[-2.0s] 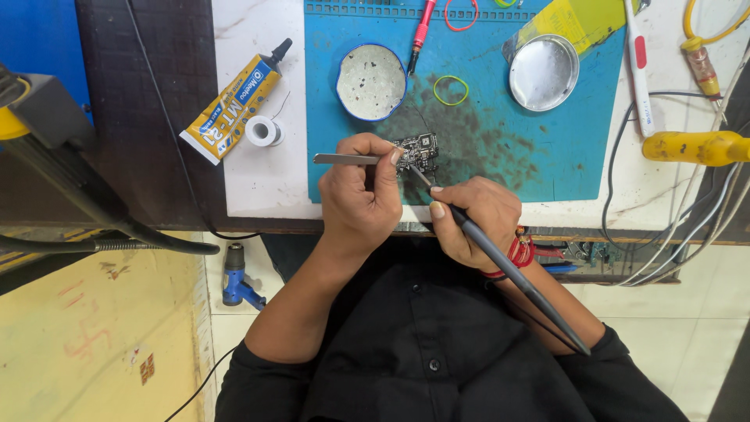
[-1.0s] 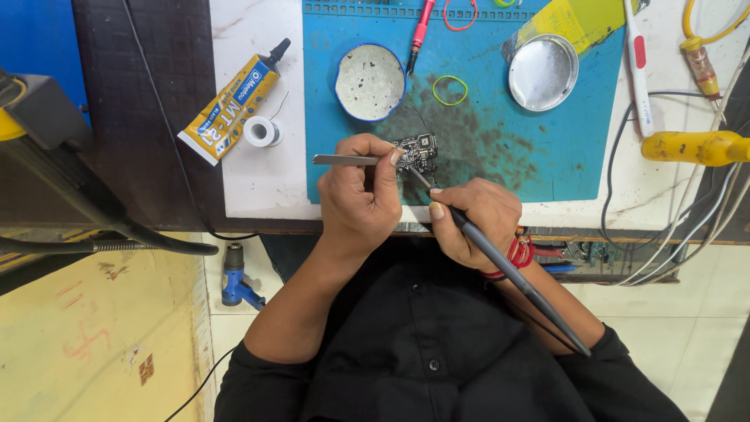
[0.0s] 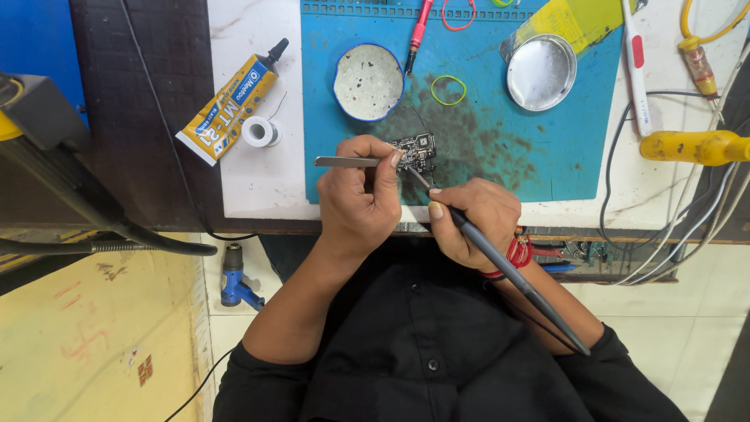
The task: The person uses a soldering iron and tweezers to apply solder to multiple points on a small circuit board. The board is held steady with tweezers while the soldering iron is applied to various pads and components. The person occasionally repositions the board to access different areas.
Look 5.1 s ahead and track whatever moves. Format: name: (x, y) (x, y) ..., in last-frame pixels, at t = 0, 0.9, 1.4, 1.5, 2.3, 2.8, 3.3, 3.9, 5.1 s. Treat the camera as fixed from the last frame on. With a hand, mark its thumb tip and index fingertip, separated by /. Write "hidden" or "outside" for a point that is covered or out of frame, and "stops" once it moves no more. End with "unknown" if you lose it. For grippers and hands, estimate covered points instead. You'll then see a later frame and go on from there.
right hand: (433, 200)/(441, 195) (436, 198)/(443, 195) (438, 197)/(443, 192) (439, 196)/(444, 195) (436, 196)/(441, 191) (434, 198)/(439, 193) (432, 197)/(439, 194) (430, 198)/(436, 193) (441, 201)/(454, 186)

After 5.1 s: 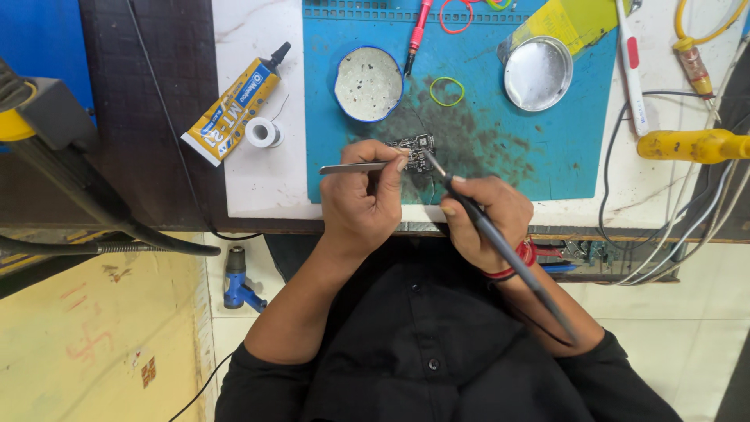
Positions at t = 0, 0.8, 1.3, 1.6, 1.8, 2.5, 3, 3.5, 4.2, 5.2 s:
dark grey soldering iron: (489, 229) (481, 230) (480, 230) (481, 230) (479, 230) (440, 215) (475, 222) (476, 226) stops
metal tweezers: (364, 166) (364, 166) (363, 167) (364, 165) (363, 166) (322, 199) (343, 230) (355, 206) stops
small black circuit board: (411, 154) (411, 154) (411, 154) (411, 154) (411, 154) (398, 161) stops
left hand: (401, 157)/(391, 152) (398, 155)/(388, 153) (396, 156)/(388, 155) (397, 155)/(387, 154) (398, 156)/(388, 154) (362, 181)/(343, 174) (372, 206)/(361, 194) (383, 184)/(376, 183) stops
right hand: (444, 198)/(457, 183) (440, 193)/(448, 192) (439, 192)/(450, 191) (440, 190)/(449, 190) (440, 192)/(449, 192) (417, 190)/(419, 149) (441, 188)/(457, 170) (434, 195)/(442, 191) stops

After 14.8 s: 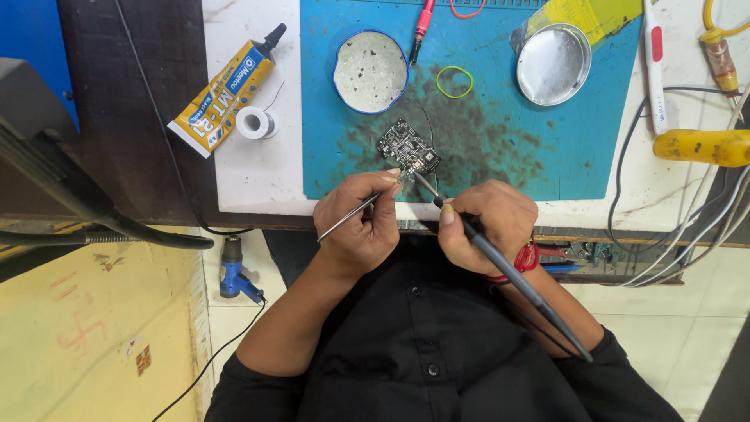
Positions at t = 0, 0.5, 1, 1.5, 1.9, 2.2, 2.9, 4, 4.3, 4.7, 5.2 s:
dark grey soldering iron: (483, 245) (482, 243) (480, 243) (480, 243) (477, 244) (483, 242) (494, 222) (456, 231) stops
metal tweezers: (359, 209) (358, 208) (358, 208) (358, 208) (358, 207) (359, 207) (341, 189) (356, 185) (316, 161) (304, 127) (301, 122)
left hand: (394, 181)/(385, 180) (394, 182)/(385, 181) (394, 181)/(385, 180) (393, 181)/(384, 180) (394, 181)/(383, 180) (393, 182)/(384, 181) (391, 175)/(380, 159) (394, 169)/(385, 162) (363, 146)/(351, 134) (340, 105)/(328, 89) (338, 97)/(329, 88)
right hand: (448, 204)/(459, 206) (445, 200)/(456, 202) (444, 202)/(455, 202) (442, 202)/(453, 203) (441, 204)/(452, 204) (444, 200)/(455, 202) (455, 185)/(473, 174) (429, 195)/(432, 172) (429, 197)/(434, 173) (423, 201)/(436, 172) (420, 202)/(434, 170)

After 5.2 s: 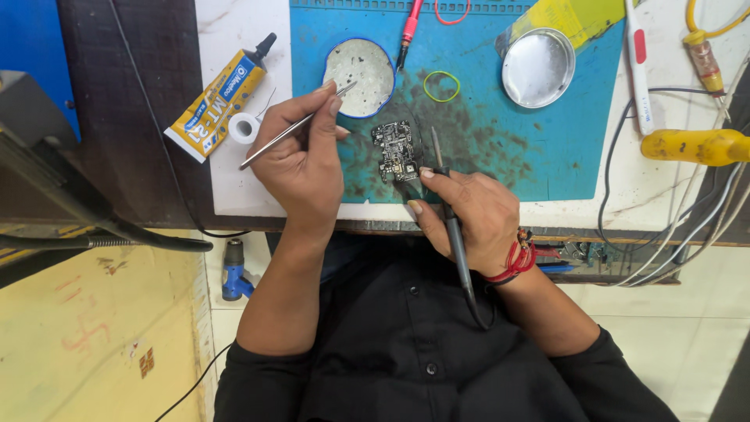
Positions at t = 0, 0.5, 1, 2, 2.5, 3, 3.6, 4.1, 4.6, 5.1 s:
dark grey soldering iron: (455, 230) (473, 220) (482, 238) (475, 240) (476, 242) (474, 226) (474, 235) stops
metal tweezers: (298, 125) (302, 151) (356, 189) (355, 191) (355, 191) (345, 189) stops
left hand: (333, 101)/(325, 93) (351, 134)/(339, 129) (393, 174)/(386, 170) (394, 175)/(385, 172) (393, 176)/(386, 169) (384, 171)/(375, 167) stops
right hand: (415, 202)/(427, 171) (442, 189)/(467, 163) (439, 200)/(448, 193) (432, 203)/(442, 199) (435, 203)/(445, 199) (432, 194)/(446, 179) (428, 201)/(438, 194) stops

